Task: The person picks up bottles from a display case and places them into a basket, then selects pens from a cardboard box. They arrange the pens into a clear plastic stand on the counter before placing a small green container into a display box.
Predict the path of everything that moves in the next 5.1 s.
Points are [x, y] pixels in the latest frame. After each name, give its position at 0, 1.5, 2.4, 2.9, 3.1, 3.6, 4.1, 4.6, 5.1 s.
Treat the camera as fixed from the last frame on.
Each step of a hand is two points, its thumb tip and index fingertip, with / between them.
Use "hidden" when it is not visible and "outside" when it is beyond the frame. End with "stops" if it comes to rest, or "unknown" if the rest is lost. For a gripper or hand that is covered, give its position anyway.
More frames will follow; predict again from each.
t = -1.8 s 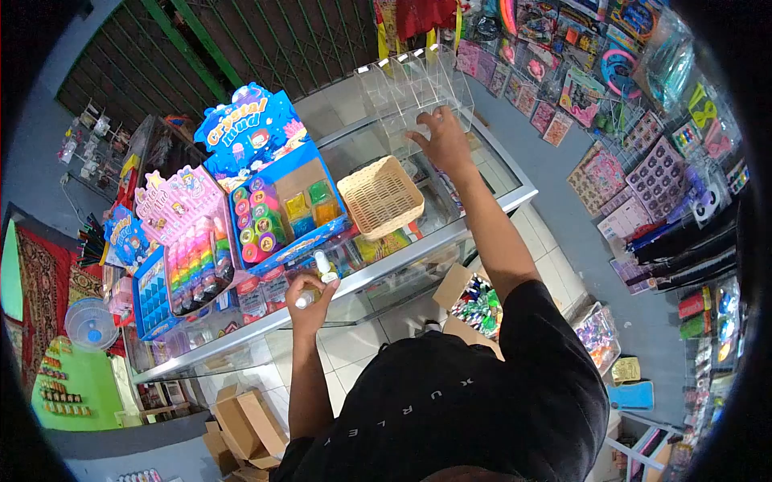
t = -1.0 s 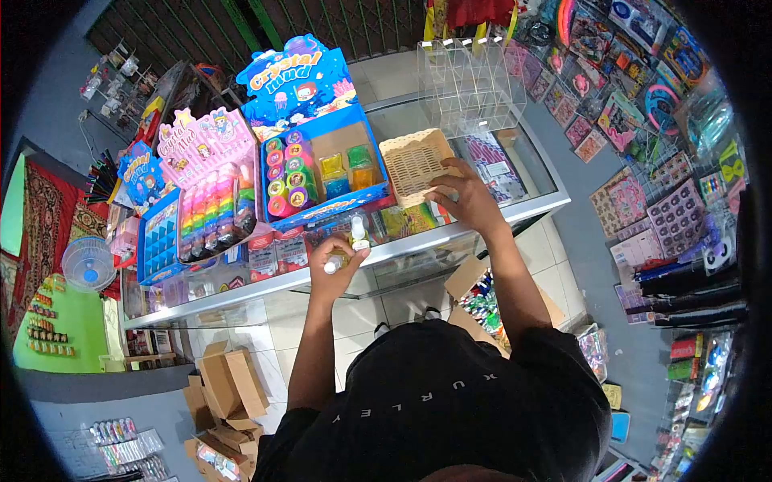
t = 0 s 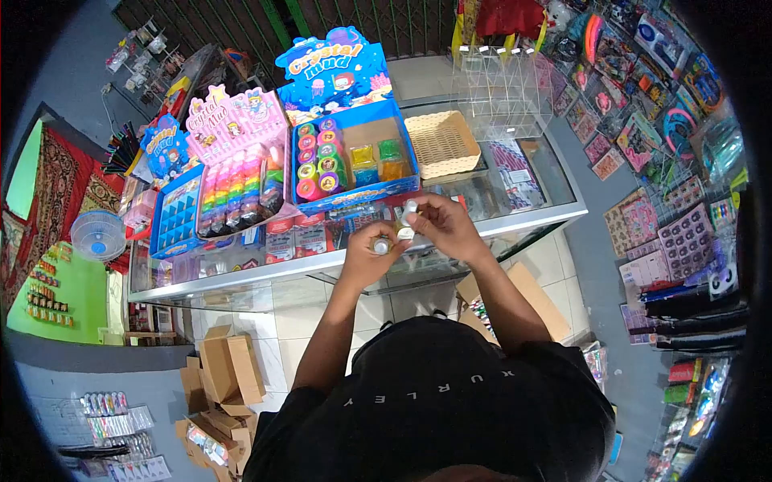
small yellow bottle with white cap: [408, 223] [428, 146] stops
small yellow bottle with white cap: [381, 246] [350, 237] [350, 236] [372, 228] [394, 217] [453, 140] stops
left hand: [407, 245]/[394, 240] [381, 230]/[369, 233] [380, 230]/[368, 233] [386, 236]/[375, 217] [393, 240]/[378, 222] [394, 239]/[385, 235] [392, 237]/[384, 237] [392, 236]/[385, 238] [396, 241]/[388, 240]
right hand: [410, 219]/[409, 205] [431, 143]/[428, 133] [431, 144]/[429, 129] [389, 239]/[379, 223] [409, 213]/[406, 198] [453, 135]/[459, 129] [450, 139]/[453, 132] [451, 143]/[452, 131] [459, 173]/[465, 154]

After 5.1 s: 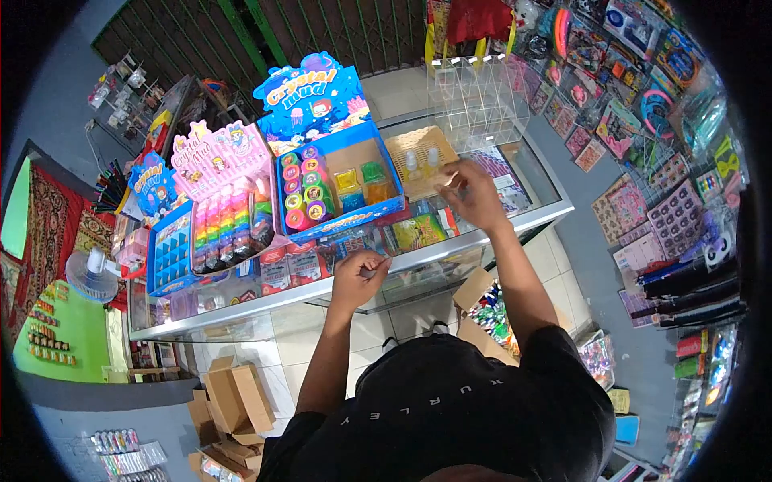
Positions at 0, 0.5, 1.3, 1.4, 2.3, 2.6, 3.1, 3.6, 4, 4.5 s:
left hand: [387, 262]/[380, 262] [390, 269]/[381, 266] [390, 267]/[383, 266] [389, 267]/[382, 266] [389, 271]/[382, 268] [403, 281]/[397, 281] [410, 286]/[404, 285] [436, 330]/[432, 327] [390, 363]/[388, 361] [444, 353]/[438, 350]
right hand: [442, 189]/[446, 170] [438, 167]/[425, 148] [443, 162]/[424, 147] [442, 162]/[423, 145] [453, 206]/[452, 181] [427, 318]/[424, 304] [452, 351]/[453, 341] [487, 330]/[487, 322] [513, 374]/[513, 375] [516, 343]/[516, 341]

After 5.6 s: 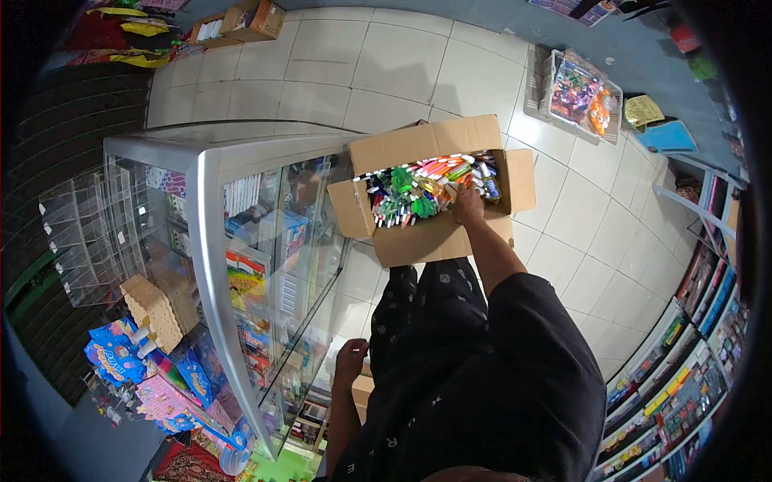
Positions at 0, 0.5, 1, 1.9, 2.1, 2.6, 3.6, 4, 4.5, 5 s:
small yellow bottle with white cap: hidden hidden hidden [281, 370] [254, 386] [210, 429] [129, 379] [128, 354] [133, 341] hidden
small yellow bottle with white cap: hidden hidden hidden [282, 375] [276, 384] [252, 429] [221, 416] stops
left hand: [367, 345]/[364, 342] [370, 345]/[368, 343] [361, 336]/[361, 335] [285, 381]/[283, 360] [269, 386]/[280, 376] [245, 429]/[249, 422] [217, 416]/[217, 408] stops
right hand: [458, 202]/[462, 188] [451, 203]/[460, 176] [448, 213]/[463, 187] [295, 383]/[274, 366] [255, 390]/[256, 382] [189, 424]/[195, 420] [121, 373]/[107, 366] [123, 347]/[111, 343] [132, 337]/[120, 331] [128, 351]/[113, 346]

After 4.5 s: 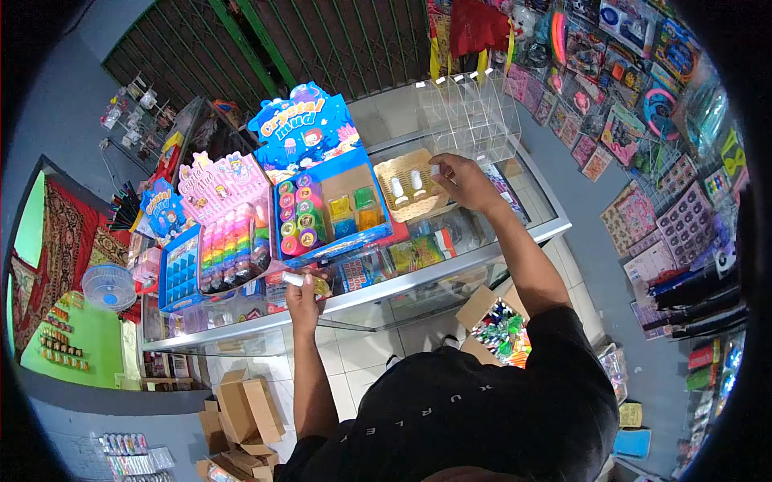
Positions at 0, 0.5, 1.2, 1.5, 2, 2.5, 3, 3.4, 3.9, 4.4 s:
right hand: [438, 178]/[435, 162] [433, 174]/[429, 154] [415, 181]/[411, 172] [415, 182]/[411, 172] [411, 182]/[402, 166] [400, 190]/[390, 181] [400, 189]/[390, 179] [415, 180]/[405, 160] [434, 181]/[426, 166] [437, 184]/[427, 159]

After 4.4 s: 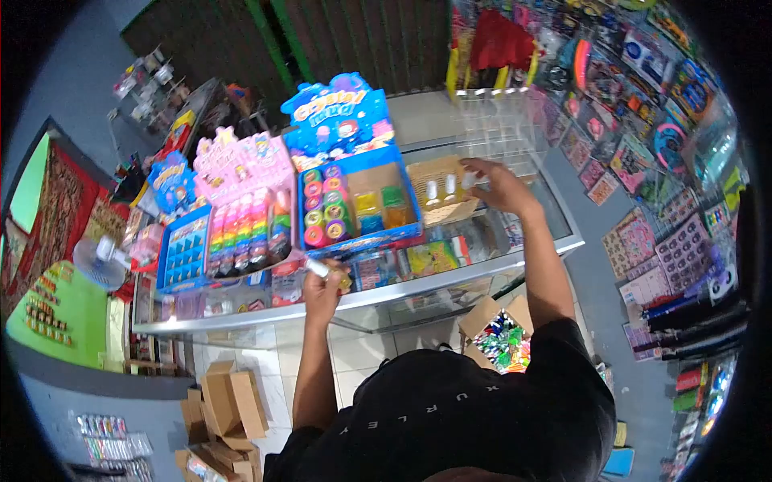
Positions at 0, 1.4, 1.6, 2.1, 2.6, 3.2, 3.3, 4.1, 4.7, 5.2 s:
small yellow bottle with white cap: [329, 275] [432, 171] [425, 179] [422, 179] [420, 179] hidden hidden hidden hidden [425, 179]
left hand: [340, 271]/[338, 265] [367, 288]/[359, 272] [366, 287]/[359, 273] [364, 287]/[357, 276] [364, 286]/[357, 276] [365, 286]/[358, 277] [364, 285]/[358, 278] [365, 287]/[357, 279] [365, 288]/[359, 281] [368, 291]/[363, 283]
right hand: [472, 190]/[466, 164] [430, 169]/[429, 159] [427, 176]/[426, 165] [423, 174]/[422, 169] [423, 172]/[423, 165] [427, 184]/[431, 175] [427, 183]/[431, 176] [419, 170]/[422, 168] [420, 172]/[426, 164] [440, 196]/[452, 196]

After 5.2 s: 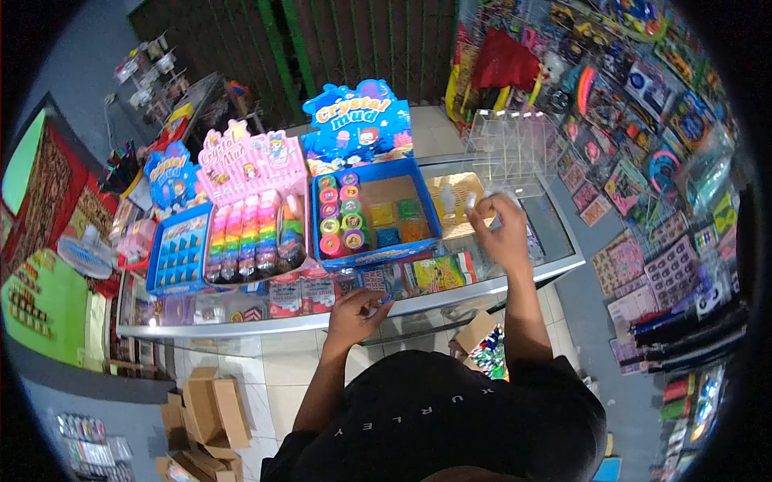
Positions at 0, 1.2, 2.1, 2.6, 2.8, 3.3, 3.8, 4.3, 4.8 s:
left hand: [389, 305]/[384, 297] [484, 384]/[489, 375] [476, 403]/[466, 394] [473, 400]/[464, 390] [474, 399]/[464, 389] [468, 400]/[458, 390] [460, 406]/[449, 396] stops
right hand: [473, 213]/[484, 214] [496, 357]/[499, 356] [503, 394]/[509, 390] [505, 395]/[508, 391] [503, 394]/[508, 388] [497, 398]/[499, 397] [520, 383]/[519, 382] [548, 353]/[541, 352] [504, 359]/[512, 361]

